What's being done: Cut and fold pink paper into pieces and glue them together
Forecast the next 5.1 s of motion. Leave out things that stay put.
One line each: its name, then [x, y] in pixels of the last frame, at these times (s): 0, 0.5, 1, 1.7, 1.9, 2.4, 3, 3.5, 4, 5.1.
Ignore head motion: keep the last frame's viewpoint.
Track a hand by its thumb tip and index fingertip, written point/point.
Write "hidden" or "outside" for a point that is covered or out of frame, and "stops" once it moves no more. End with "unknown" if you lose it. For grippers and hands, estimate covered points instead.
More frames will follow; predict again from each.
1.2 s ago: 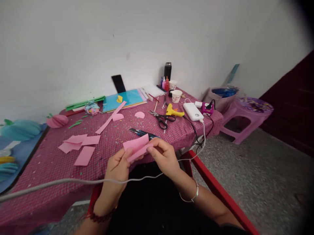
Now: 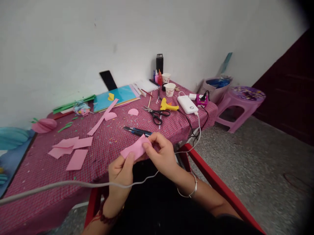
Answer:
pink paper square, folded in half: [136, 148] [136, 150] [131, 146] [141, 156] [144, 153] [132, 158] [111, 146] stops
folded pink paper oval: [110, 116] [110, 116] [110, 116] [110, 116] [110, 116] [110, 116] [110, 116] [113, 116] [123, 117] [122, 118]
folded pink paper oval: [133, 112] [133, 112] [133, 112] [133, 112] [133, 112] [133, 112] [128, 114] [127, 109] [132, 103] [130, 107]
left hand: [133, 154]/[137, 151] [134, 154]/[137, 156] [133, 148]/[135, 160] [137, 157]/[129, 168] [140, 161]/[135, 168] [121, 148]/[117, 162] [105, 123]/[104, 118] [110, 119]/[112, 123] [116, 123]/[122, 122] [115, 123]/[120, 122]
right hand: [144, 144]/[148, 147] [144, 142]/[149, 150] [141, 140]/[143, 147] [138, 151]/[143, 160] [142, 150]/[147, 158] [122, 152]/[131, 154] [132, 115]/[134, 117] [129, 109]/[131, 112] [135, 103]/[135, 106] [132, 107]/[135, 111]

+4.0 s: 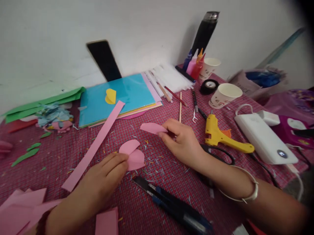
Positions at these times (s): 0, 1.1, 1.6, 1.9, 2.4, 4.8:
folded pink paper oval: [132, 155] [132, 166] hidden hidden hidden [71, 145]
folded pink paper oval: [153, 129] [148, 137] [144, 144] [140, 146] [142, 143] [126, 157]
left hand: [118, 171]/[130, 167] [117, 181]/[127, 176] [130, 148]/[133, 150] [135, 147]/[131, 156] [136, 148]/[136, 154] unknown
right hand: [160, 132]/[162, 140] [153, 141]/[159, 148] [156, 154]/[155, 159] [151, 164]/[154, 160] [155, 145]/[158, 153] [152, 147]/[150, 150]

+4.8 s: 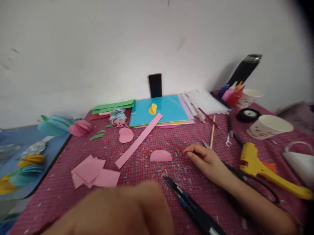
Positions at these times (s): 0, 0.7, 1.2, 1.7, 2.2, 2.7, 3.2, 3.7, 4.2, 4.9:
pink paper square, folded in half: [138, 209] [138, 209] [138, 209] [138, 209] [138, 209] [138, 209] [138, 209] [138, 209] [142, 216] outside
folded pink paper oval: [161, 156] [161, 156] [144, 184] outside outside outside outside outside outside outside
right hand: [186, 153]/[183, 155] [168, 160]/[167, 151] [149, 193]/[155, 203] outside outside outside outside outside outside outside/[157, 231]

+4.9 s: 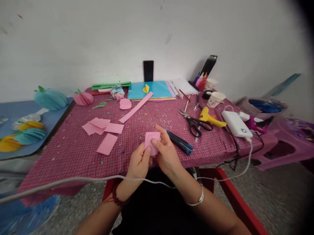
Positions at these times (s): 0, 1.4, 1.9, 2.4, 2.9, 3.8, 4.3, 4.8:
pink paper square, folded in half: [152, 141] hidden [148, 155] [150, 144] [150, 146] [150, 148] [150, 145] [153, 143]
folded pink paper rectangle: [107, 144] [141, 164] hidden hidden hidden hidden hidden hidden
folded pink paper rectangle: [114, 128] [114, 128] [114, 128] [116, 126] [145, 169] hidden hidden hidden
folded pink paper rectangle: [100, 123] [100, 123] [100, 123] [100, 123] [100, 123] [121, 143] [132, 143] hidden
left hand: [152, 146]/[155, 152] [140, 156]/[145, 154] [138, 138]/[141, 132] [115, 127]/[115, 128] [140, 164]/[147, 164] [126, 140]/[126, 142] [133, 148]/[128, 153] [112, 135]/[118, 126]

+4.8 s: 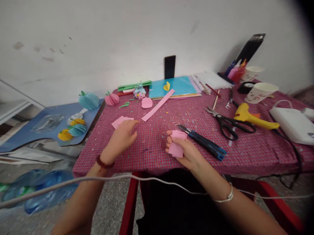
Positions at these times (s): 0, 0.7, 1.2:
pink paper square, folded in half: [178, 144] [174, 136] [174, 134]
small pile of folded pink papers: [120, 121] [133, 123] [127, 123]
left hand: [136, 133]/[141, 124] [131, 116]/[136, 112] [158, 135]/[159, 137]
right hand: [171, 139]/[169, 134] [169, 138]/[164, 133] [166, 134]/[167, 127]

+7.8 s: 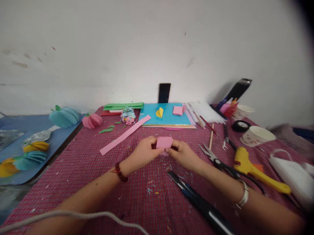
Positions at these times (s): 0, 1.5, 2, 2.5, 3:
pink paper square, folded in half: [164, 144] [158, 167] [156, 159] [160, 155] [161, 154]
left hand: [163, 149]/[163, 148] [159, 169]/[155, 173] [152, 161]/[152, 161] [163, 168]/[156, 164] [159, 163]/[153, 150]
right hand: [165, 150]/[161, 149] [158, 170]/[156, 172] [164, 162]/[160, 161] [158, 159]/[161, 167] [164, 157]/[167, 162]

